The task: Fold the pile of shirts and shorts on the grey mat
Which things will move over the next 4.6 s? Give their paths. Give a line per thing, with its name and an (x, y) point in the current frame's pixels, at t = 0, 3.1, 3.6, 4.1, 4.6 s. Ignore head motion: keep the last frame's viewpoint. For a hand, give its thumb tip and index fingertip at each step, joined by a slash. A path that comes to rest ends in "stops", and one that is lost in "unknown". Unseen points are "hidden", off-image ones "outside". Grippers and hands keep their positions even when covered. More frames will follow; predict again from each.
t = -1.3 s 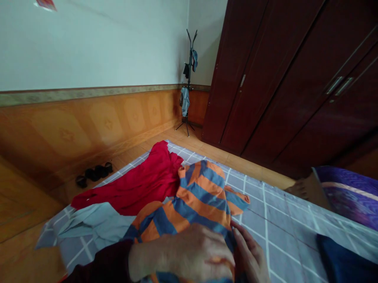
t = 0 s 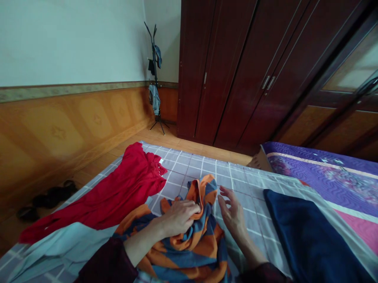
orange and blue striped T-shirt: (186, 240) (268, 242) (271, 100) hidden hidden
left hand: (192, 216)/(198, 217) (178, 114)/(167, 117) outside/(148, 9) unknown
right hand: (220, 195)/(218, 187) outside unknown

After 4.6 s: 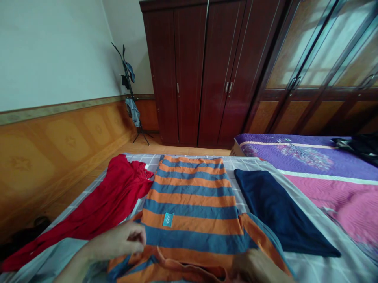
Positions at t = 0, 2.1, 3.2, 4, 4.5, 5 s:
left hand: (140, 247)/(141, 250) (160, 162)/(161, 160) stops

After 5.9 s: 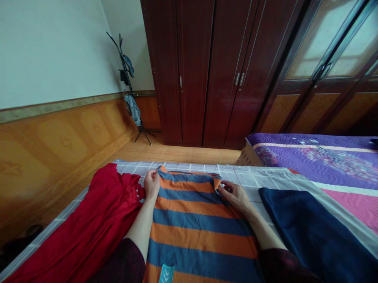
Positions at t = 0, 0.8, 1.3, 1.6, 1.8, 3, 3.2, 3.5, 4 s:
orange and blue striped T-shirt: (200, 232) (201, 233) (198, 234) (199, 245) (199, 245) (197, 229) (199, 226) (199, 219) (199, 217)
left hand: (157, 174)/(157, 173) (155, 174)/(155, 172) (161, 174)/(160, 173) (147, 173)/(148, 171) (148, 175)/(149, 172) (146, 155)/(147, 154) (153, 154)/(155, 153) (162, 163)/(162, 165) (160, 163)/(160, 158)
right hand: (219, 188)/(218, 184) (243, 181)/(242, 183) (227, 186)/(226, 186) (255, 180)/(251, 184) (253, 177)/(250, 181) (252, 160)/(251, 162) (248, 155)/(250, 155) (243, 170)/(245, 170) (247, 169)/(247, 170)

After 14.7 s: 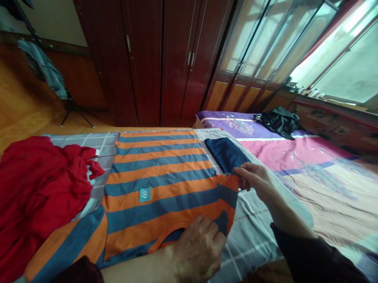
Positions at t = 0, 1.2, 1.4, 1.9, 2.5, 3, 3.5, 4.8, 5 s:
orange and blue striped T-shirt: (162, 193) (160, 188) (159, 187) (157, 184) (157, 185) (160, 185) (170, 180) (173, 174) (172, 173)
left hand: (221, 257)/(216, 246) (210, 233)/(214, 232) (200, 214)/(213, 207) (179, 182)/(184, 176) (188, 202)/(201, 195) (199, 205)/(205, 198) (190, 220)/(194, 202) (96, 216)/(106, 201) (101, 226)/(105, 205)
right hand: (231, 167)/(237, 175) (201, 164)/(202, 167) unknown

